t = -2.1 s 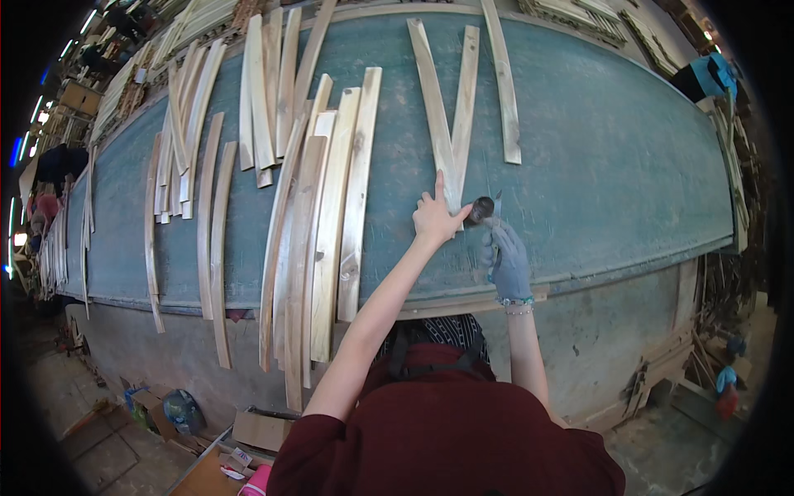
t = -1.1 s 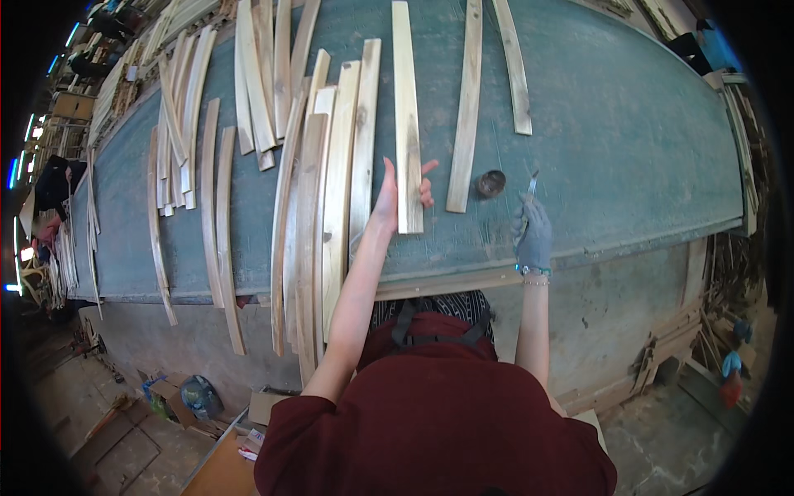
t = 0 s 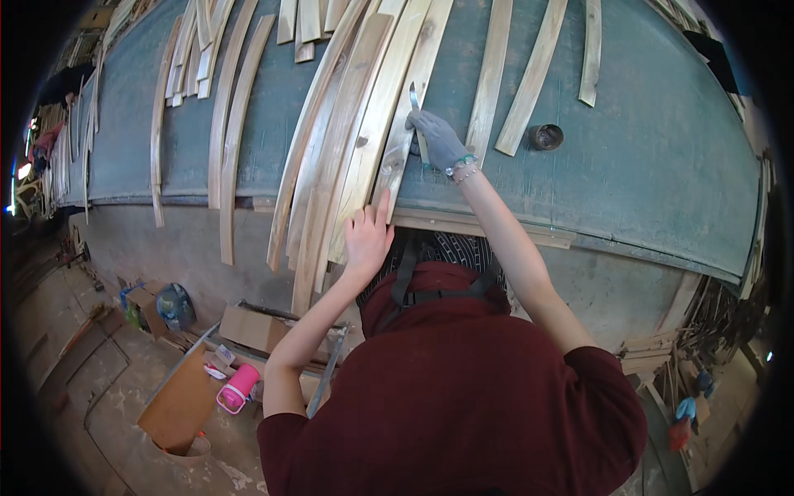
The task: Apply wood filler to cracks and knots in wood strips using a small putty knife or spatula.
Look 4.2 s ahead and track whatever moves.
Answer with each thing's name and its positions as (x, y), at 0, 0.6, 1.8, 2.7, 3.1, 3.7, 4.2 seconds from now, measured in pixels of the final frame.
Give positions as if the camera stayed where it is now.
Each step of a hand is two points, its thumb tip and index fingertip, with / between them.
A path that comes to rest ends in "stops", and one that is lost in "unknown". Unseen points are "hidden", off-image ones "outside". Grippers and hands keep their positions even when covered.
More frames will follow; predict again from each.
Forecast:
small putty knife: (418, 122) (506, 137) (430, 181) (481, 194) (473, 226) (469, 199) (427, 234)
pale wood strip with chalk-marked knot: (413, 93) (425, 124) (414, 145) (464, 140) (472, 153) (462, 153) (447, 160)
left hand: (392, 230)/(385, 191) (419, 224)/(426, 216) (408, 246)/(412, 220) (471, 257)/(465, 242) (478, 259)/(471, 246) (464, 253)/(457, 238) (450, 252)/(443, 232)
right hand: (411, 126)/(412, 123) (524, 154)/(516, 127) (469, 212)/(451, 190) (493, 220)/(486, 203) (496, 221)/(493, 204) (479, 227)/(470, 212) (466, 215)/(456, 201)

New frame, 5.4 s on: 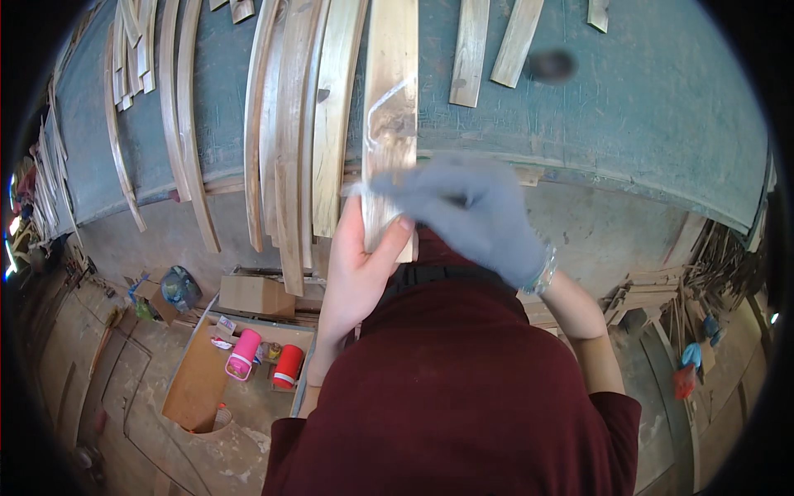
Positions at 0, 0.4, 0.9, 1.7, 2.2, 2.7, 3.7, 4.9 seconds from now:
small putty knife: (375, 187) (372, 187) (395, 130) (377, 132) (359, 124) (512, 85) (592, 205) (588, 81)
pale wood strip with chalk-marked knot: (392, 93) (389, 92) (385, 84) (366, 79) (356, 89) (357, 82) (400, 14) (424, 16)
left hand: (410, 214)/(400, 185) (404, 213)/(396, 185) (393, 209)/(386, 185) (367, 211)/(363, 178) (355, 215)/(350, 181) (361, 209)/(359, 182) (394, 147)/(382, 139) (428, 156)/(425, 157)
right hand: (416, 177)/(403, 160) (423, 153)/(408, 137) (417, 162)/(403, 147) (394, 172)/(383, 152) (390, 138)/(371, 125) (523, 118)/(518, 89) (594, 208)/(590, 201) (611, 74)/(611, 71)

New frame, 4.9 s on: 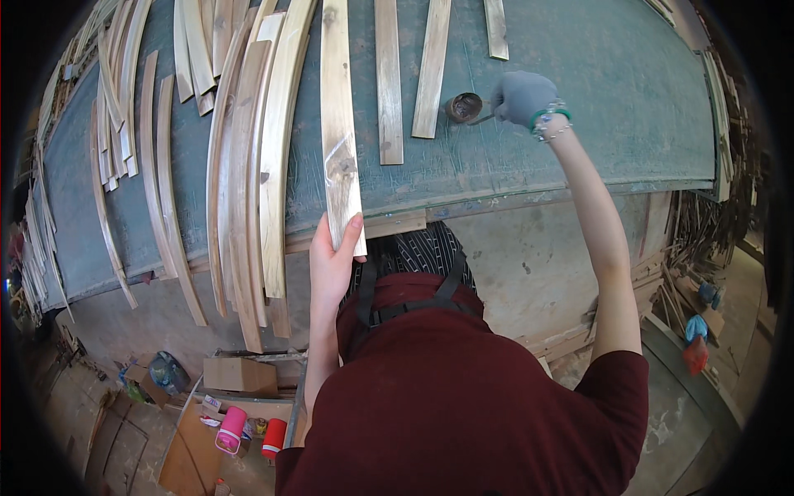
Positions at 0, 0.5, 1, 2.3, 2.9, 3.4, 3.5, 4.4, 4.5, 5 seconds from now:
small putty knife: (486, 118) (400, 176) (367, 186) (354, 171) (343, 181) (386, 173) (408, 153) (502, 127) (502, 127) (371, 184)
pale wood strip with chalk-marked knot: (337, 105) (335, 139) (327, 145) (311, 153) (307, 158) (303, 159) (303, 160) (297, 157) (296, 157) (248, 173)
left hand: (357, 216)/(357, 217) (361, 247)/(356, 243) (350, 250)/(346, 245) (330, 255)/(328, 247) (323, 258)/(322, 247) (319, 261)/(317, 248) (318, 263)/(317, 249) (309, 267)/(309, 259) (309, 268)/(309, 261) (246, 273)/(260, 296)
right hand: (504, 103)/(504, 101) (438, 184)/(423, 173) (419, 195)/(397, 183) (389, 169)/(384, 159) (378, 183)/(372, 175) (411, 179)/(402, 166) (433, 169)/(425, 158) (510, 130)/(505, 126) (513, 130)/(506, 126) (385, 211)/(369, 185)

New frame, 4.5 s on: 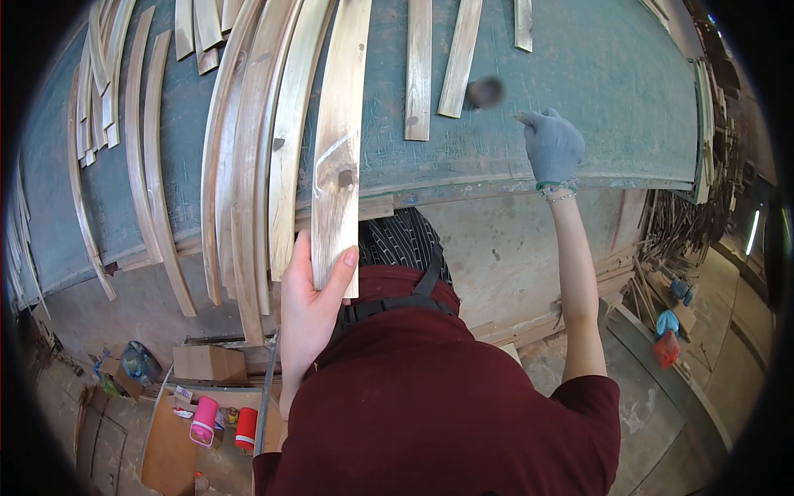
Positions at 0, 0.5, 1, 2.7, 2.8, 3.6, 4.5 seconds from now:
small putty knife: (522, 119) (428, 162) (310, 163) (370, 156) (367, 158) (350, 163) (507, 141)
pale wood strip with chalk-marked knot: (339, 124) (305, 132) (294, 135) (328, 107) (330, 110) hidden (385, 22)
left hand: (349, 249)/(344, 241) (281, 255)/(306, 282) (264, 262)/(280, 294) (310, 236)/(322, 237) (310, 237)/(322, 238) unknown
right hand: (533, 124)/(526, 119) (441, 190)/(425, 162) (350, 186)/(333, 156) (414, 175)/(398, 154) (409, 177)/(391, 157) (406, 179)/(381, 160) (517, 175)/(516, 150)

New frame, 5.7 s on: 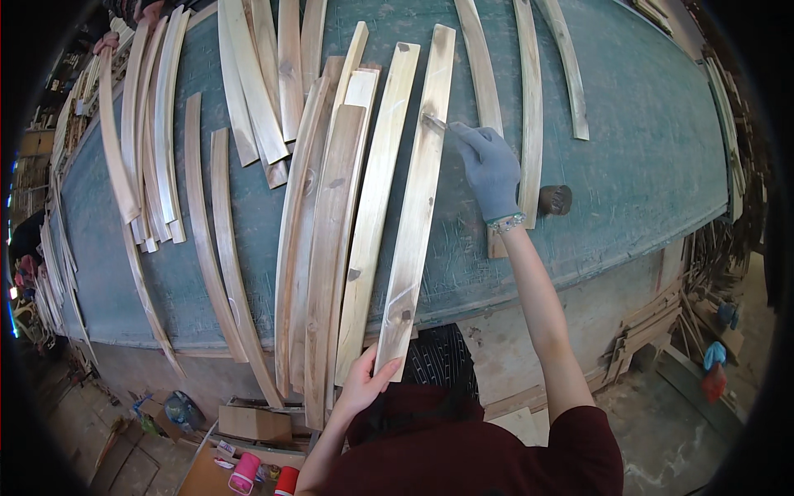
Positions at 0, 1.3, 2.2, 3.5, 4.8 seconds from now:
small putty knife: (444, 126) (439, 124) (401, 206) hidden (197, 253)
pale wood strip with chalk-marked knot: (419, 192) (422, 195) (474, 107) stops
bundle of curved wood strips: (333, 223) (333, 223) (330, 218) (127, 306) (108, 302)
tan wood strip: (228, 273) (228, 273) (228, 273) (228, 273) (210, 273)
brown wood strip with chalk marks: (136, 273) (136, 273) (136, 273) (136, 273) (101, 319)
left hand: (398, 361)/(398, 346) (398, 359)/(399, 347) (281, 249)/(273, 249) (115, 318)/(119, 309) (139, 376)/(124, 359)
right hand: (463, 141)/(457, 130) (458, 141)/(449, 128) (401, 203)/(389, 208) (110, 293)/(111, 295) (196, 267)/(200, 263)

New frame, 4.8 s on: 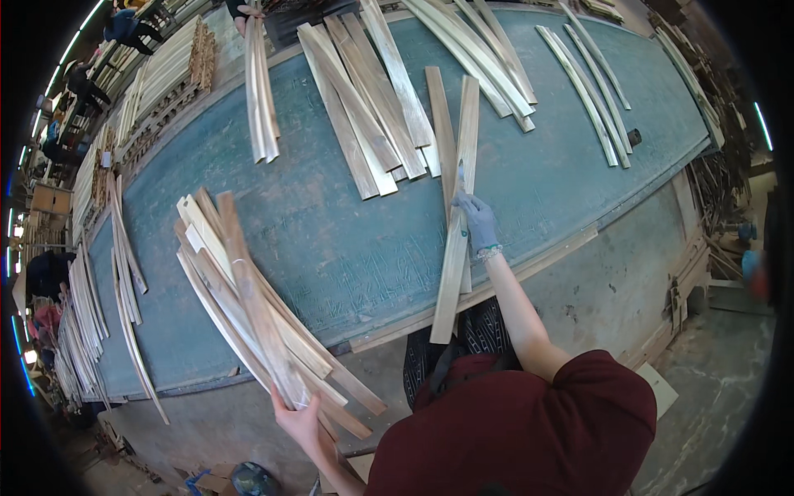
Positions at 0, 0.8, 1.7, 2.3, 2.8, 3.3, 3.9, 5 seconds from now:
small putty knife: (460, 184) (490, 195) (657, 167) (646, 174) hidden hidden hidden (257, 267)
small dark cup of wood filler: (634, 138) (634, 138) (634, 138) (634, 138) (605, 162) (314, 277) (253, 303) (259, 310)
brown wood strip: (445, 155) (447, 178) (252, 311) (260, 297) (268, 284) stops
tan wood strip: (460, 211) (481, 222) (638, 188) (635, 191) (640, 198) (628, 177) (517, 178) (259, 272)
left hand: (313, 395)/(273, 380) (451, 239)/(450, 237) (275, 362)/(251, 366) (629, 148)/(635, 119) (611, 176)/(606, 141) (328, 275)/(298, 272) (262, 299)/(243, 297) (154, 273)/(136, 277)
right hand: (461, 196)/(453, 200) (497, 194)/(487, 200) (651, 173)/(647, 174) (644, 179)/(638, 181) (649, 187)/(649, 183) (640, 176)/(637, 169) (503, 201)/(496, 213) (260, 277)/(267, 286)

